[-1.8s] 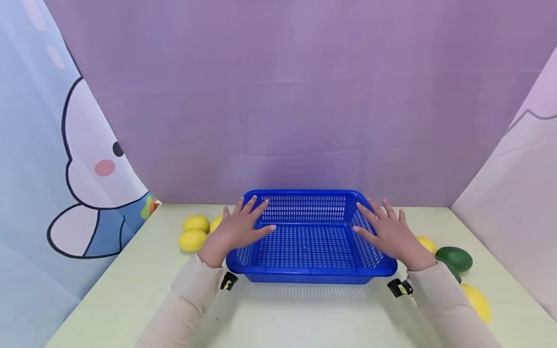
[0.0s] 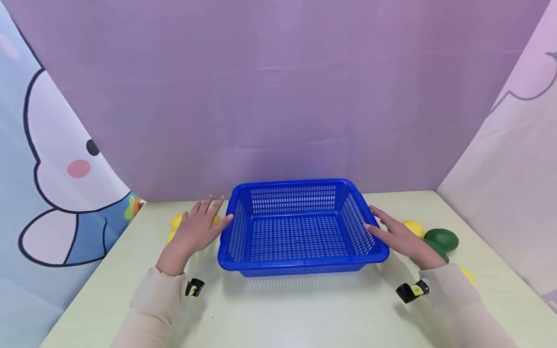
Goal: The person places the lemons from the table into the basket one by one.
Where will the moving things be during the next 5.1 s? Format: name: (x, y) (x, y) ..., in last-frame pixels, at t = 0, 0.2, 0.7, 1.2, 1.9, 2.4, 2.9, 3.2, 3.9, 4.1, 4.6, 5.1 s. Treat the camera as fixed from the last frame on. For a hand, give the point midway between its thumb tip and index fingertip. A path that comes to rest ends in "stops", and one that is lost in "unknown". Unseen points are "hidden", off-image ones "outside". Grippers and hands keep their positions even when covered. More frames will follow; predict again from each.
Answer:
left hand: (225, 207) (222, 207) (212, 210) (200, 220) (189, 230) (186, 237) (185, 238) (184, 240) (184, 240) (184, 239) (183, 241) (179, 242)
right hand: (367, 215) (366, 218) (364, 224) stops

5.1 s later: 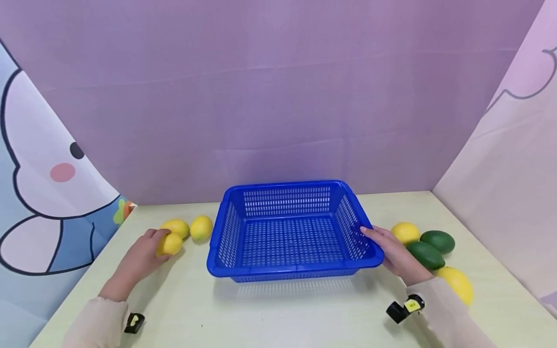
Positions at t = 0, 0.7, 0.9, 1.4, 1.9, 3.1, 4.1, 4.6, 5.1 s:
yellow lemon: (170, 245) (167, 239) (168, 238) (174, 233) (180, 227) (191, 210) (202, 197) (214, 192) (222, 183)
left hand: (168, 247) (167, 240) (167, 239) (171, 234) (179, 227) (190, 210) (202, 197) (213, 191) (223, 183)

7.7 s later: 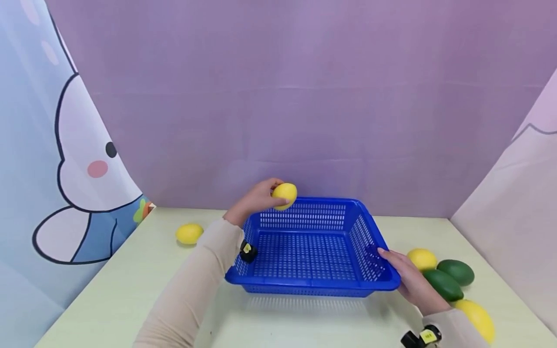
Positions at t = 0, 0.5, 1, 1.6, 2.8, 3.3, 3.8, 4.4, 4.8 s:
yellow lemon: (284, 195) (284, 199) (284, 205) (283, 212) (275, 232) stops
left hand: (286, 195) (286, 198) (286, 203) (285, 207) (278, 228) (278, 228) (278, 227) (278, 222) (277, 222)

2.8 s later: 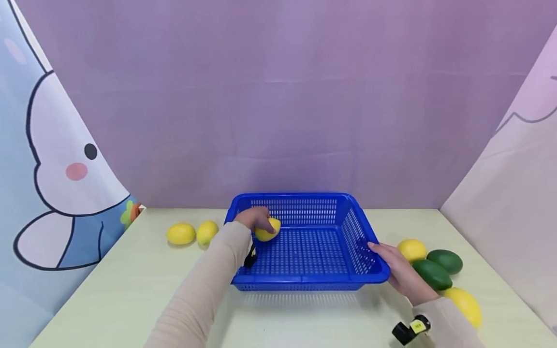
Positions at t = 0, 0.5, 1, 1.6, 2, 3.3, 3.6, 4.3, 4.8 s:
left hand: (271, 225) (270, 225) (271, 224) (270, 219) (270, 219) (246, 194) (238, 197) (216, 203) (200, 209)

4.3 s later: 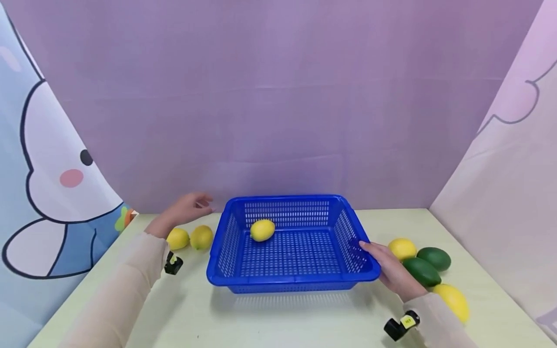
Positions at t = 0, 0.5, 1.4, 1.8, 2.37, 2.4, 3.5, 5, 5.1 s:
left hand: (211, 207) (195, 214) (178, 225) (175, 230) (179, 235) (179, 235) (182, 241) (176, 237) (175, 236)

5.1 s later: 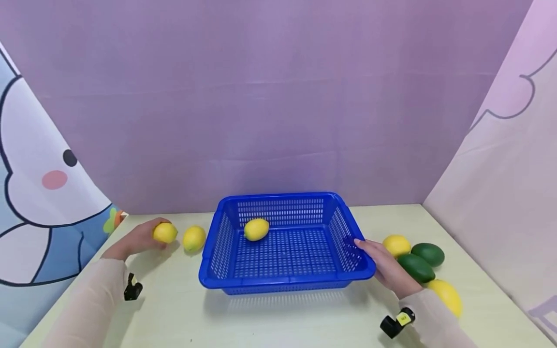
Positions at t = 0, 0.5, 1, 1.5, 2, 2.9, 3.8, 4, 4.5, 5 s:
yellow lemon: (164, 233) (171, 226) (176, 220) (181, 217) (192, 214) (210, 208) (233, 200) (239, 200) (250, 201) (259, 200)
left hand: (167, 237) (173, 230) (181, 223) (184, 221) (196, 218) (214, 214) (237, 206) (243, 206) (254, 206) (263, 205)

